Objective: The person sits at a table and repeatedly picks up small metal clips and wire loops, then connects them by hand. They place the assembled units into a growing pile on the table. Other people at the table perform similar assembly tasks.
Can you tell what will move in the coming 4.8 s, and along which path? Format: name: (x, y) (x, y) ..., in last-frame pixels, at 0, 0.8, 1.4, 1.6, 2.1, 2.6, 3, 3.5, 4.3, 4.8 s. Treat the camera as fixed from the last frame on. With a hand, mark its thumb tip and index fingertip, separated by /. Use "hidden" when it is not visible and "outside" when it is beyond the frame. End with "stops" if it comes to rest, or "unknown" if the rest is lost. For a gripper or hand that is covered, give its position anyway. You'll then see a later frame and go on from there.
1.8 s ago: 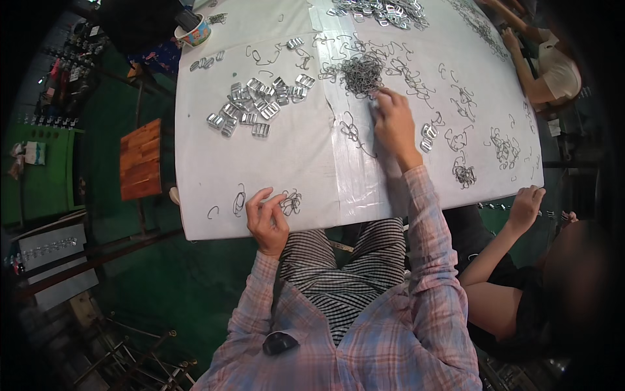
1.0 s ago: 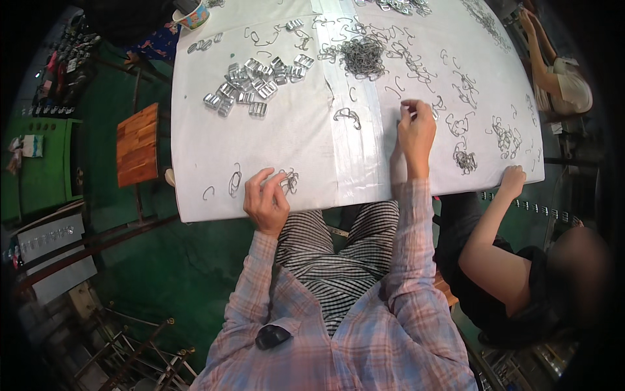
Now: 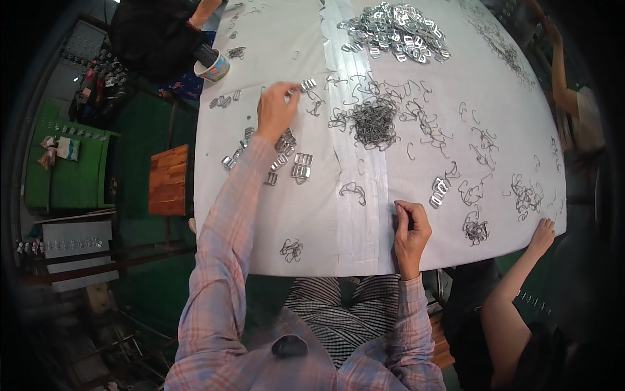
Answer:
chain of linked metal clips: (309, 85) (303, 136) (318, 261) (322, 267) (358, 303) (351, 311) (349, 309) (340, 309) (316, 308) (323, 307)
slotted silver metal clip: hidden hidden hidden hidden (300, 174) (283, 168) (346, 299) (339, 294) hidden hidden
curved wire hook: (396, 203) (404, 192) (339, 247) (342, 254) hidden hidden hidden hidden hidden hidden
left hand: (301, 93)/(298, 90) (307, 141)/(306, 133) (317, 261)/(312, 249) (314, 262)/(312, 251) (305, 197)/(305, 190) (301, 170)/(292, 169) (347, 298)/(346, 289) (339, 286)/(342, 279) (316, 305)/(317, 297) (318, 306)/(322, 298)
right hand: (403, 208)/(400, 205) (407, 197)/(406, 194) (335, 255)/(341, 254) (338, 261)/(344, 260) (376, 293)/(377, 294) (364, 300)/(366, 301) (357, 298)/(360, 300) (353, 293)/(355, 293) (365, 154)/(371, 154) (338, 140)/(346, 138)

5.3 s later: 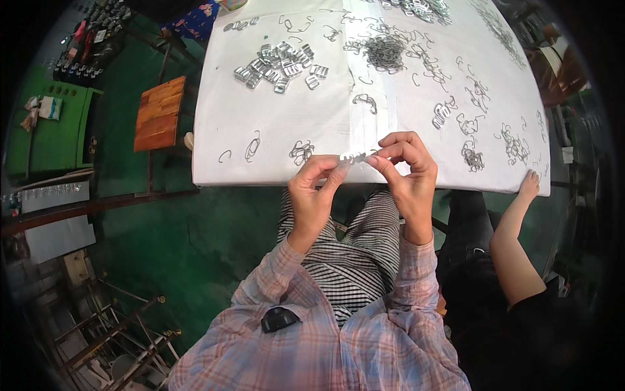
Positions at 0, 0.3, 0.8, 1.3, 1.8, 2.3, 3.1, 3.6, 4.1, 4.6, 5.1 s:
chain of linked metal clips: (353, 158) (362, 161) (365, 191) (354, 226) (347, 228) (353, 231) (354, 194) (355, 205) (355, 210) (354, 216) (360, 194)
slotted silver metal clip: (312, 82) (312, 82) (312, 82) (281, 86) hidden hidden hidden hidden hidden hidden hidden
slotted silver metal clip: (318, 71) (318, 71) (318, 71) (318, 71) (317, 76) (317, 80) (352, 178) (350, 181) hidden hidden hidden
left hand: (343, 169)/(341, 163) (352, 170)/(351, 164) (319, 111)/(319, 102) (276, 96)/(278, 85) (366, 14)/outside (315, 85)/(320, 74) (346, 183)/(339, 175) (344, 186)/(340, 179) (344, 223)/(341, 221) (344, 228)/(341, 228) (343, 200)/(342, 190)
right hand: (371, 159)/(378, 157) (373, 160)/(381, 157) (378, 198)/(386, 197) (363, 226)/(367, 226) (347, 229)/(352, 227) (354, 230)/(358, 226) (360, 190)/(363, 190) (357, 195)/(359, 193) (377, 109)/(372, 103) (370, 92)/(368, 89) (375, 101)/(367, 94)

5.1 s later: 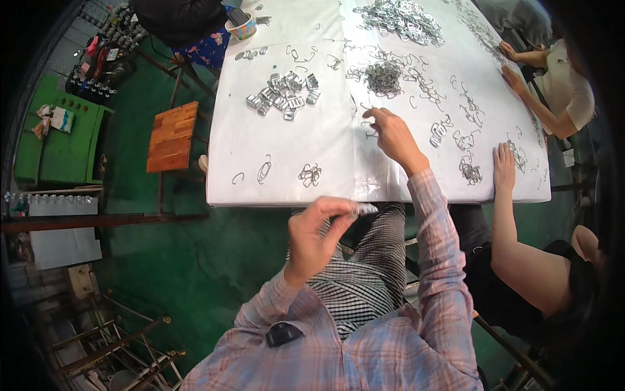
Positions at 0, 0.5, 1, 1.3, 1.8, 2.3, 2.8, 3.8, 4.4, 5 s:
chain of linked metal clips: (364, 209) (358, 165) (366, 191) (363, 226) (364, 223) (366, 206) (366, 214) (368, 207) (366, 216) (360, 227)
slotted silver metal clip: (289, 114) (289, 114) (289, 114) (289, 115) (343, 170) (366, 199) hidden hidden hidden hidden
curved wire hook: (366, 108) (368, 156) hidden hidden hidden hidden hidden hidden hidden hidden
curved wire hook: hidden hidden hidden hidden hidden (387, 138) (387, 138) (378, 201) hidden hidden
left hand: (348, 216)/(347, 206) (347, 176)/(340, 164) (334, 170)/(333, 159) (296, 114)/(287, 106) (334, 173)/(332, 164) (357, 207)/(354, 195) (351, 223)/(353, 219) (358, 218)/(353, 209) (290, 144)/(291, 138) (273, 109)/(266, 98)
right hand: (376, 126)/(369, 119) (372, 163)/(376, 157) (381, 187)/(383, 184) (375, 227)/(378, 224) (372, 225)/(376, 222) (374, 207)/(378, 206) (399, 150)/(398, 149) (376, 207)/(381, 202) (382, 217)/(386, 214) (369, 232)/(373, 226)

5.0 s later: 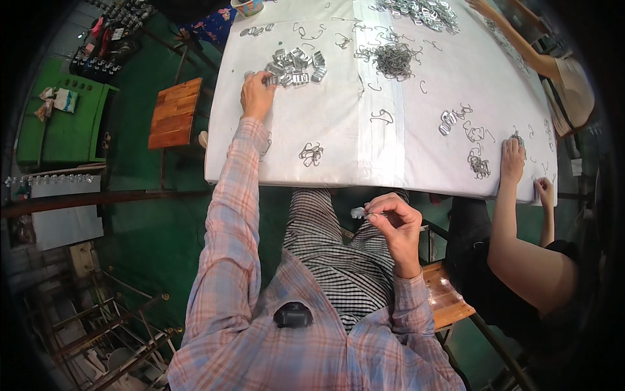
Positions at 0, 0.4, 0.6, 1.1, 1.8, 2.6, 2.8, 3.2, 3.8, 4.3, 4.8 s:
chain of linked metal clips: (358, 212) (359, 208) (361, 202) (357, 200) (364, 208) (369, 200) (370, 207) (354, 210) (356, 221) (364, 194) (365, 207)
slotted silver metal clip: (270, 80) (296, 97) (347, 178) (352, 195) hidden hidden hidden hidden hidden hidden hidden
slotted silver metal clip: hidden (250, 88) (250, 88) (250, 88) (250, 88) (250, 88) (250, 88) (246, 87) (293, 125) (370, 184) hidden
curved wire hook: (387, 116) (387, 116) (387, 116) (387, 116) (391, 114) (380, 200) (380, 203) hidden hidden hidden hidden
left hand: (275, 88)/(268, 76) (295, 108)/(289, 98) (342, 190)/(341, 171) (343, 202)/(348, 187) (355, 217)/(363, 204) (364, 211)/(368, 195) (364, 217)/(369, 200) (252, 88)/(245, 78) (292, 126)/(286, 118) (353, 195)/(353, 179) (348, 213)/(351, 204)
right hand: (368, 218)/(372, 213) (366, 215)/(370, 211) (369, 204)/(373, 201) (363, 206)/(366, 202) (391, 113)/(394, 112) (383, 203)/(384, 200) (380, 207)/(383, 204) (374, 220)/(377, 218) (365, 225)/(368, 223) (372, 197)/(376, 196) (402, 172)/(396, 171)

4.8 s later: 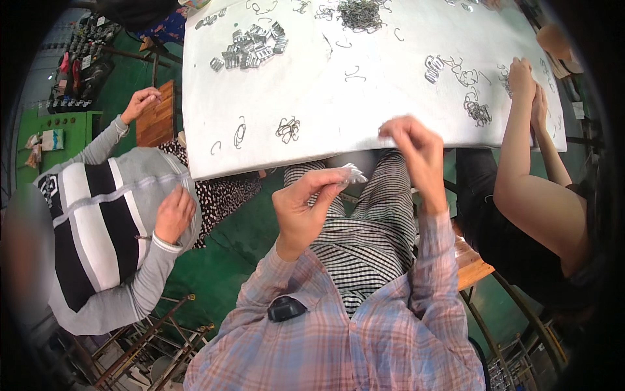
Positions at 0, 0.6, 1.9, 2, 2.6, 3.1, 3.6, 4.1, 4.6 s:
chain of linked metal clips: (353, 175) (361, 188) (351, 179) (348, 177) (355, 189) (353, 165) (350, 168) (354, 185) (353, 194)
slotted silver metal clip: hidden (233, 58) (233, 58) (233, 58) (301, 121) (340, 159) (343, 157) hidden hidden
curved wire hook: (355, 77) (362, 89) (362, 182) (362, 182) hidden hidden hidden hidden hidden
left hand: (336, 184)/(337, 175) (345, 195)/(347, 185) (247, 86)/(248, 78) (240, 78)/(240, 69) (296, 119)/(292, 110) (337, 170)/(326, 160) (336, 166)/(325, 160) (339, 197)/(333, 201) (342, 205)/(337, 209)
right hand: (389, 130)/(383, 129) (367, 89)/(368, 87) (373, 182)/(374, 180) (373, 182)/(374, 180) (364, 186)/(366, 183) (366, 165)/(368, 164) (357, 164)/(360, 161) (387, 130)/(382, 126) (341, 62)/(342, 52)

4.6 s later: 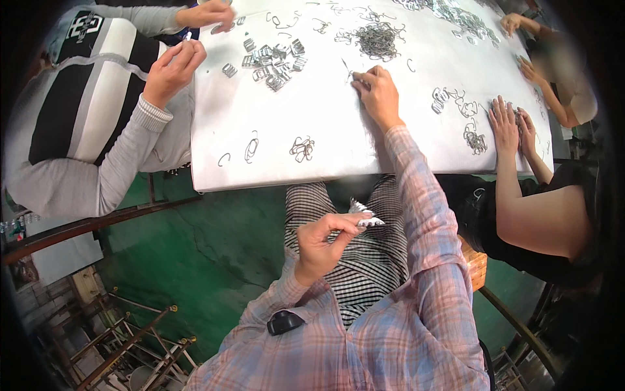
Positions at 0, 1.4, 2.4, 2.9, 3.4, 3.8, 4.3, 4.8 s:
chain of linked metal clips: (365, 215) (363, 204) (360, 213) (355, 197) (362, 187) (363, 190) (367, 196) (367, 199)
slotted silver metal clip: hidden hidden hidden hidden hidden hidden (274, 85) (304, 113)
tangled bunch of wire hooks: (376, 41) (383, 23) (379, 52) (379, 52) hidden hidden hidden hidden
curved wire hook: hidden hidden (416, 102) (400, 151) (369, 180) (371, 180) hidden hidden
left hand: (354, 225)/(351, 229) (352, 224)/(351, 226) (346, 229)/(343, 230) (345, 205)/(340, 205) (356, 195)/(352, 194) (356, 197)/(353, 194) (277, 106)/(271, 99) (308, 119)/(300, 110)
right hand: (351, 87)/(353, 78) (394, 28)/(396, 19) (420, 100)/(417, 97) (406, 157)/(405, 149) (372, 184)/(376, 180) (371, 181)/(375, 180) (379, 198)/(382, 196) (372, 198)/(374, 196)

